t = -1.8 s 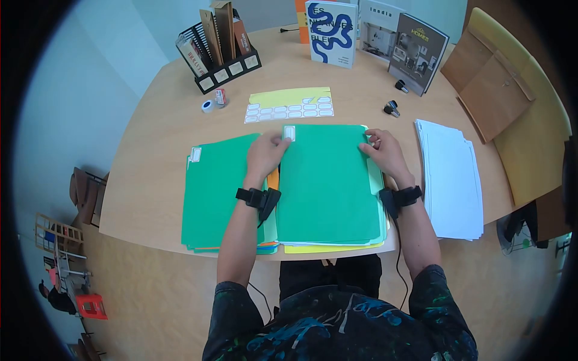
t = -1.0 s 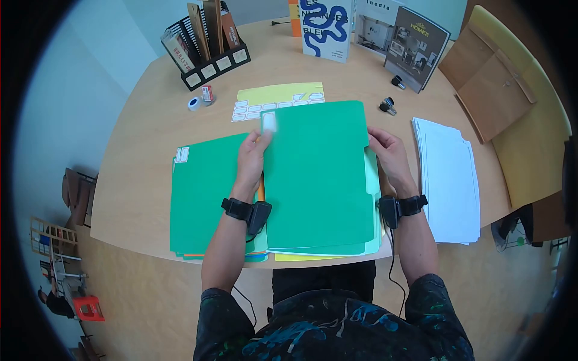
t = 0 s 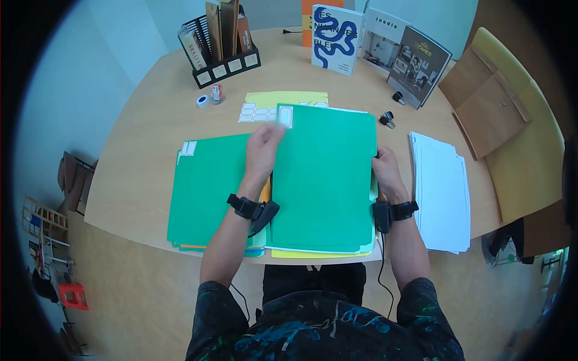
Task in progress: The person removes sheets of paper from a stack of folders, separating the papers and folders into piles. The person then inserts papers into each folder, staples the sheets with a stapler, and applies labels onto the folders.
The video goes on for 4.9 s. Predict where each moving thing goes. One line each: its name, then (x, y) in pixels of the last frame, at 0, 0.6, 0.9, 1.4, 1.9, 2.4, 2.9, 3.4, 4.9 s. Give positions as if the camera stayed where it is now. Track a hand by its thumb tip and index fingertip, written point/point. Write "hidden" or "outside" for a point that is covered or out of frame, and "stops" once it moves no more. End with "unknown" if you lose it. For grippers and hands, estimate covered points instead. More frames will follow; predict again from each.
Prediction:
green folder with white label: (325, 178) (218, 181) (222, 194) (214, 195) (214, 195) (214, 195) (214, 195) (214, 195) hidden
green folder with white label: hidden (320, 191) (320, 191) (320, 191) (321, 190) (319, 179) (320, 177) (322, 181) (215, 192)
white paper sheets: hidden (443, 176) (441, 190) (440, 191) (440, 191) (440, 191) (440, 191) (440, 191) hidden
left hand: (282, 126)/(286, 131) (172, 143)/(176, 145) (182, 154)/(174, 154) (286, 146)/(269, 141) (279, 142)/(276, 137) (278, 140)/(280, 135) (278, 139)/(280, 135) (281, 142)/(278, 137) (279, 144)/(269, 140)
right hand: (359, 155)/(357, 152) (470, 160)/(467, 159) (461, 180)/(464, 182) (367, 147)/(369, 143) (361, 154)/(361, 147) (368, 144)/(367, 138) (363, 149)/(357, 146) (352, 161)/(350, 160) (369, 149)/(370, 147)

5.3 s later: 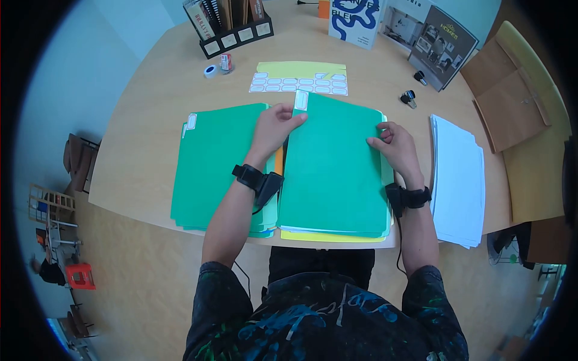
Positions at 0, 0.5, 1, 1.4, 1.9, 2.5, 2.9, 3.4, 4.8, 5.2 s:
green folder with white label: (336, 165) (335, 152) (334, 154) (332, 156) (300, 133) (226, 170) (223, 174) stops
green folder with white label: hidden hidden hidden hidden hidden (335, 168) (335, 168) (334, 169) (338, 157) (295, 112)
white paper sheets: hidden hidden hidden hidden (435, 122) (455, 179) (458, 180) (458, 180) (458, 180) hidden
left hand: (303, 116)/(299, 111) (289, 102)/(295, 102) (293, 102)/(295, 103) (289, 99)/(294, 104) (211, 75)/(225, 77) (190, 127)/(183, 125) (302, 124)/(281, 119) (298, 121)/(288, 122) (298, 106)/(299, 115) (210, 76)/(224, 79)
right hand: (372, 142)/(380, 131) (393, 122)/(392, 115) (372, 134)/(370, 134) (371, 133)/(369, 134) (472, 123)/(462, 115) (478, 164)/(489, 164) (386, 127)/(393, 124) (385, 129)/(385, 126) (381, 134)/(376, 127) (481, 127)/(472, 125)

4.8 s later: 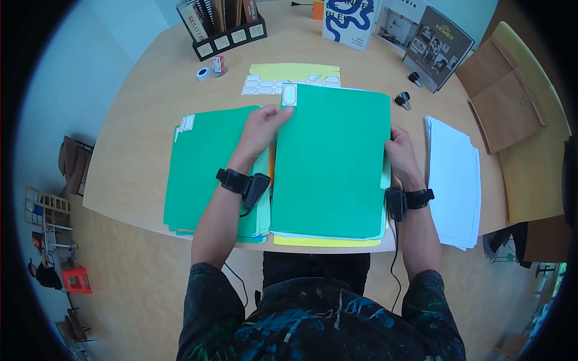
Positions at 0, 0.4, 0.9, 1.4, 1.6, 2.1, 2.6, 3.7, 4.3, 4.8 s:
green folder with white label: (331, 161) (286, 116) (221, 170) (214, 172) stops
green folder with white label: hidden (328, 170) (328, 170) (328, 170) (326, 171) (326, 167) (325, 160) (327, 155) (329, 162) (320, 132)
white paper sheets: hidden (429, 131) (450, 181) stops
left hand: (290, 109)/(291, 118) (200, 80)/(214, 82) (179, 130)/(171, 133) (293, 129)/(274, 122) (289, 131)/(274, 123) (293, 122)/(286, 121) (280, 108)/(279, 102) (274, 105)/(277, 102) (281, 106)/(282, 102) (253, 86)/(259, 83)
right hand: (375, 137)/(370, 129) (477, 129)/(468, 127) (479, 168)/(489, 169) (375, 132)/(382, 125) (375, 133)/(379, 129) (377, 131)/(381, 130) (379, 130)/(379, 129) (383, 121)/(371, 118) (364, 139)/(362, 136) (413, 113)/(404, 108)

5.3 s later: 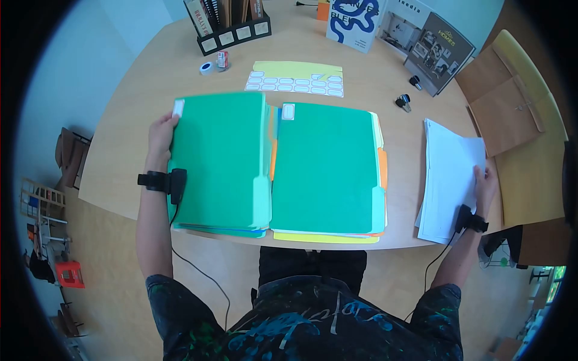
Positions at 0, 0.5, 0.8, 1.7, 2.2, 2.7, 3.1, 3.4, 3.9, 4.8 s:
green folder with white label: (327, 168) (327, 168) (327, 168) (329, 155) (328, 152) (329, 155) (330, 152) (326, 128) (217, 162) (218, 164)
white paper sheets: hidden hidden hidden hidden hidden hidden hidden (412, 117) (450, 182) (452, 182)
left hand: (177, 115)/(178, 112) (272, 116)/(262, 111) (292, 126)/(278, 118) (286, 103)/(286, 100) (284, 102)/(284, 99) (288, 104)/(285, 104) (284, 101)/(284, 102) (265, 86)/(269, 89) (172, 113)/(171, 114) (299, 128)/(280, 114)
right hand: (477, 166)/(479, 169) (422, 130)/(426, 126) (372, 135)/(382, 133) (386, 123)/(384, 118) (388, 122)/(383, 116) (372, 131)/(364, 131) (379, 124)/(372, 129) (446, 116)/(436, 121) (475, 170)/(476, 171) (377, 136)/(383, 130)

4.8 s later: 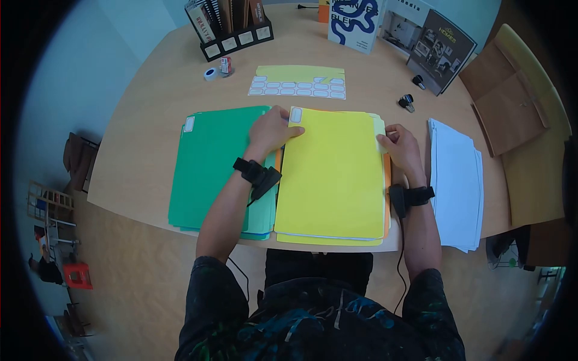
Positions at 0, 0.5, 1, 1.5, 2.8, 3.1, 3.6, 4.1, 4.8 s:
yellow folder with white label: (331, 173) (333, 162) (335, 159) (332, 161) (341, 161) (339, 161) (338, 161) (324, 159) (336, 148)
left hand: (302, 132)/(283, 118) (300, 112)/(297, 109) (299, 108)/(297, 104) (298, 108)/(294, 104) (298, 104)/(294, 99) (297, 103)/(294, 96) (297, 104)/(297, 100) (292, 104)/(300, 108) (290, 98)/(301, 100)
right hand: (380, 138)/(386, 131) (384, 126)/(394, 112) (384, 123)/(377, 119) (380, 127)/(370, 126) (375, 131)/(377, 117) (371, 133)/(383, 113) (384, 130)/(393, 114) (354, 192)/(322, 141) (382, 120)/(380, 124)

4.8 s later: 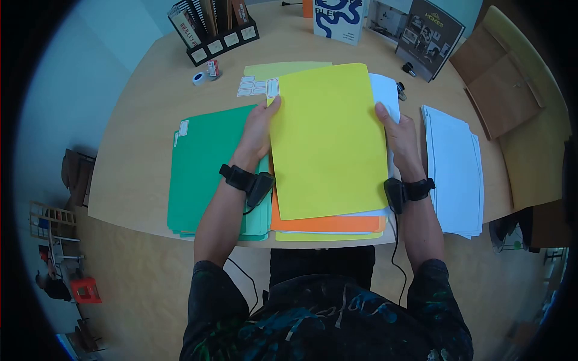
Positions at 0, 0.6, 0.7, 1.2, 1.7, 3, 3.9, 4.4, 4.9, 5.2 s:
yellow folder with white label: (328, 143) (217, 165) (218, 169) (218, 172) (218, 172) (218, 172) hidden hidden hidden hidden
orange folder with white label: (330, 223) (330, 223) (330, 223) (330, 223) (326, 166) (320, 126) (223, 170) stops
orange folder with white label: hidden hidden hidden hidden hidden (326, 219) (326, 219) (330, 168) (324, 149) (325, 145)
white paper sheets: (387, 113) (460, 163) (460, 168) (457, 175) (457, 175) (457, 175) hidden hidden hidden hidden
white paper sheets: hidden hidden hidden hidden hidden (403, 117) (455, 170) stops
left hand: (277, 96)/(289, 96) (178, 120)/(182, 124) (181, 132)/(178, 133) (292, 126)/(274, 116) (286, 118)/(280, 116) (248, 85)/(259, 85) (278, 115)/(267, 113) (297, 123)/(277, 122) (278, 98)/(278, 98) (273, 95)/(275, 93)
right hand: (373, 110)/(371, 115) (481, 139)/(484, 140) (476, 149)/(481, 151) (396, 128)/(397, 117) (377, 142)/(375, 127) (418, 107)/(408, 103) (422, 115)/(424, 112) (365, 134)/(374, 123) (373, 121)/(375, 115) (379, 115)/(376, 105)

